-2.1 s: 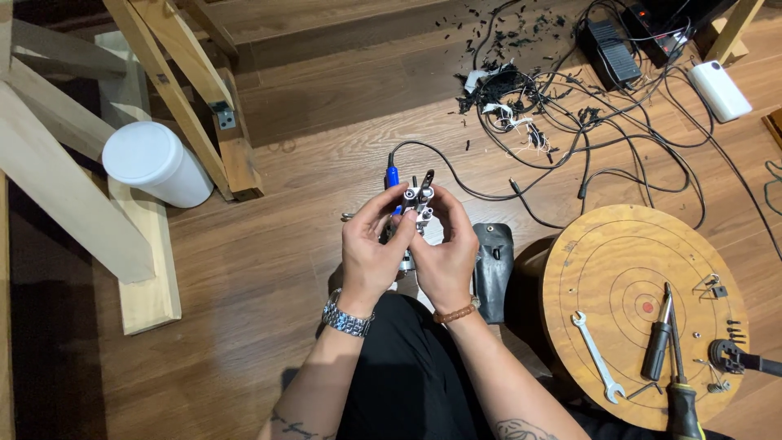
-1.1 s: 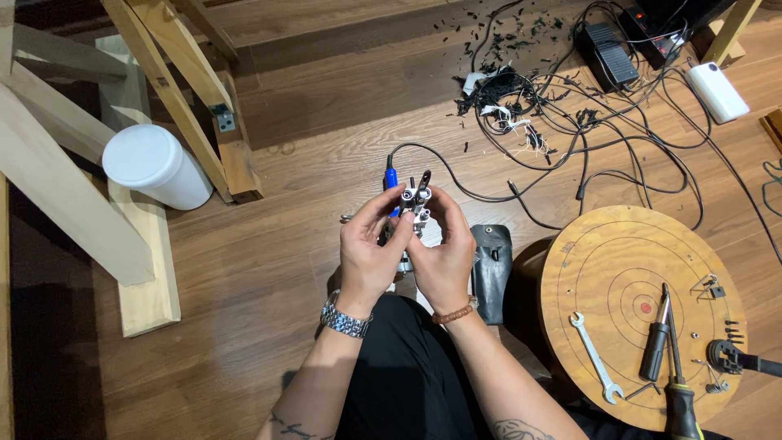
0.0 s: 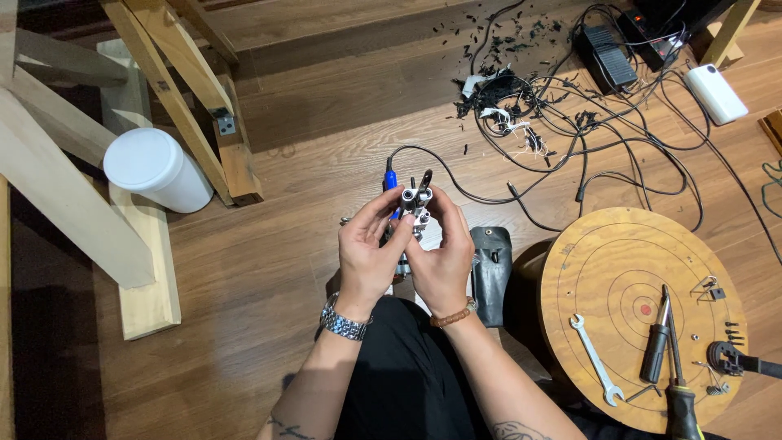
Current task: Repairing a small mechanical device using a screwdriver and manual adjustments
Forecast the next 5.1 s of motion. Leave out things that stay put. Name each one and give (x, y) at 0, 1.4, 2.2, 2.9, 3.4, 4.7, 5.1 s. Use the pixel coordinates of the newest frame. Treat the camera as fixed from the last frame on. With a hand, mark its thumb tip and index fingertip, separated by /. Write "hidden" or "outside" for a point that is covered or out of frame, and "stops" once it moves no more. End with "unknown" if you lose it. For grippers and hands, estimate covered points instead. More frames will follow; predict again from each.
metal tufting gun with blue handle: (409, 238) (407, 238) (409, 235) (411, 231) (410, 235) (399, 232) (398, 227)
silver slider block with dark blade: (417, 194) (415, 195) (416, 193) (429, 168) (576, 232) (610, 277) (610, 277)
left hand: (414, 221)/(402, 190) (413, 222)/(400, 189) (411, 215)/(403, 195) (411, 210)/(414, 190) (410, 215)/(412, 191) (416, 225)/(404, 199) (399, 253)/(395, 208)
right hand: (396, 222)/(432, 188) (400, 218)/(422, 175) (433, 203)/(424, 178) (441, 181)/(435, 157) (590, 233)/(579, 226) (388, 250)/(402, 222) (388, 251)/(400, 223)

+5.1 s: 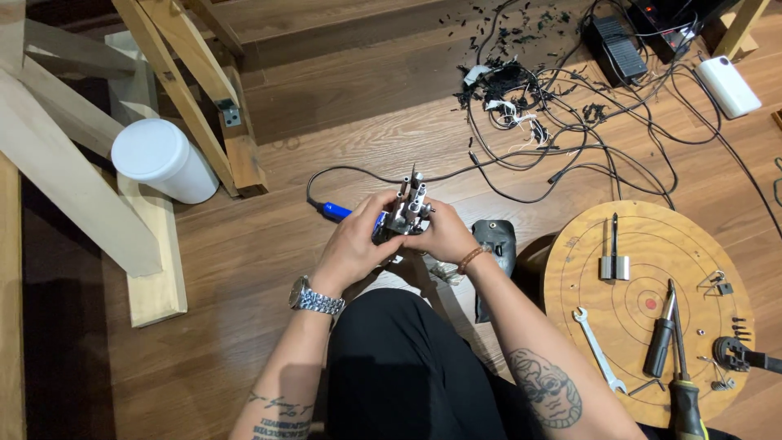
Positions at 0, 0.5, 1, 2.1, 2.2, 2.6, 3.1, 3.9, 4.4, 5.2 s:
metal tufting gun with blue handle: (402, 216) (409, 220) (401, 230) (399, 240) (397, 235) (398, 228) (404, 218) (397, 244) (396, 250) (395, 231)
left hand: (403, 242)/(399, 196) (410, 241)/(406, 197) (419, 251)/(409, 204) (406, 235)/(402, 229) (406, 234)/(402, 229) (414, 231)/(404, 212) (425, 235)/(405, 203) (404, 229)/(399, 217) stops
right hand: (392, 240)/(404, 213) (414, 248)/(431, 171) (414, 228)/(405, 208) (399, 219)/(394, 207) (411, 221)/(398, 206) (410, 230)/(394, 212) (419, 213)/(405, 198) (398, 224)/(398, 217) (406, 224)/(402, 217) (409, 231)/(406, 223)

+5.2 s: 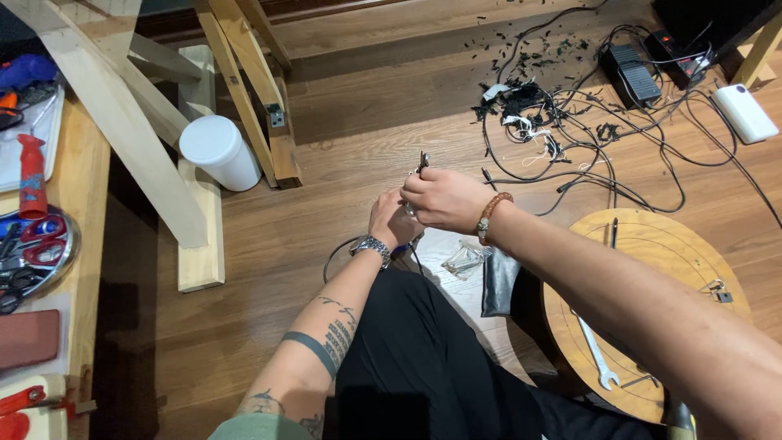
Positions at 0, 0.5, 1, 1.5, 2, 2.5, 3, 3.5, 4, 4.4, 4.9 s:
metal tufting gun with blue handle: (412, 214) (412, 212) (411, 208) (408, 208) (408, 208) (405, 208) (400, 209) (405, 214) (408, 215) (418, 198) (424, 199)
silver slider block with dark blade: (615, 238) (615, 238) (615, 238) (615, 238) (615, 238) (615, 238) (615, 238) (615, 238) (615, 238) (615, 238) (620, 259)
left hand: (422, 214)/(417, 208) (420, 214)/(418, 207) (421, 215)/(417, 206) (418, 213)/(415, 205) (417, 215)/(414, 205) (410, 214)/(412, 202) (408, 209)/(412, 193) (426, 217)/(411, 196) stops
right hand: (423, 209)/(421, 203) (422, 207)/(422, 203) (422, 206)/(419, 200) (421, 203)/(420, 199) (421, 205)/(422, 203) (419, 203)/(418, 198) (411, 195)/(399, 190) (413, 190)/(408, 189) (413, 187)/(407, 188) (483, 156)/(475, 150) (599, 262)/(620, 265)

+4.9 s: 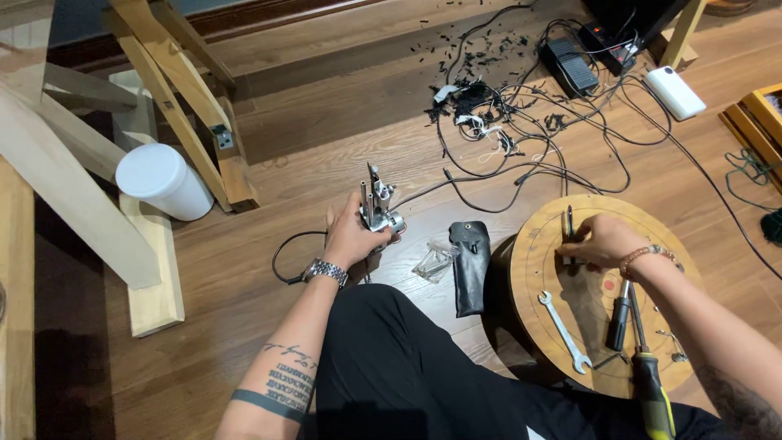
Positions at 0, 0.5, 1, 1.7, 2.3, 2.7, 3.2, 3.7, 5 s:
metal tufting gun with blue handle: (378, 210) (381, 225) (371, 218) (360, 220) (360, 220) (360, 220) (365, 221) stops
silver slider block with dark blade: (571, 248) (465, 194) (378, 149) (347, 165) (331, 159) (347, 178) (359, 184) stops
left hand: (391, 231)/(366, 213) (388, 248)/(378, 210) (392, 255)/(369, 179) (342, 197)/(333, 161) (316, 160)/(343, 151) (362, 198)/(351, 161) (370, 207)/(359, 169) (372, 203)/(365, 169) (364, 217)/(370, 204)
right hand: (555, 252)/(574, 252) (464, 200)/(451, 182) (386, 180)/(379, 128) (352, 187)/(346, 149) (348, 179)/(341, 157) (367, 215)/(364, 174) (368, 210)/(366, 176) (372, 210)/(366, 174) (363, 207)/(371, 180)

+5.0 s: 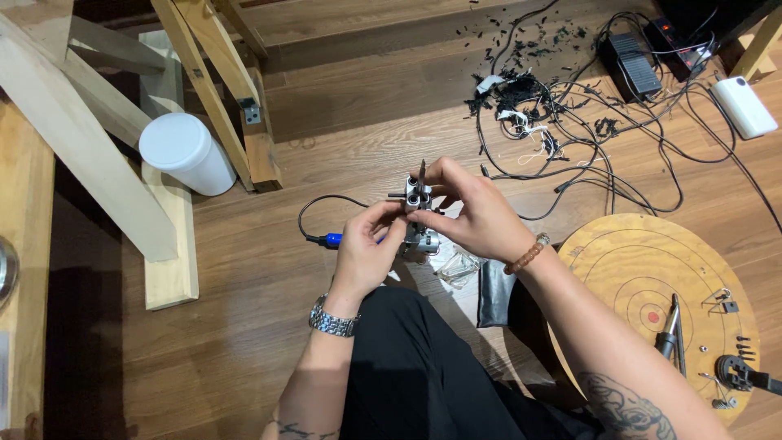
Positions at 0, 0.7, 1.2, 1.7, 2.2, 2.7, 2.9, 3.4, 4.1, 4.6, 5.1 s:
left hand: (406, 220)/(414, 207) (414, 219)/(414, 208) (404, 217)/(412, 205) (411, 196)/(413, 207) (412, 194)/(415, 208) (407, 195)/(412, 208) (412, 196)/(414, 205) (412, 196)/(414, 204) (410, 197)/(414, 203) (397, 199)/(411, 211) (387, 201)/(407, 216)

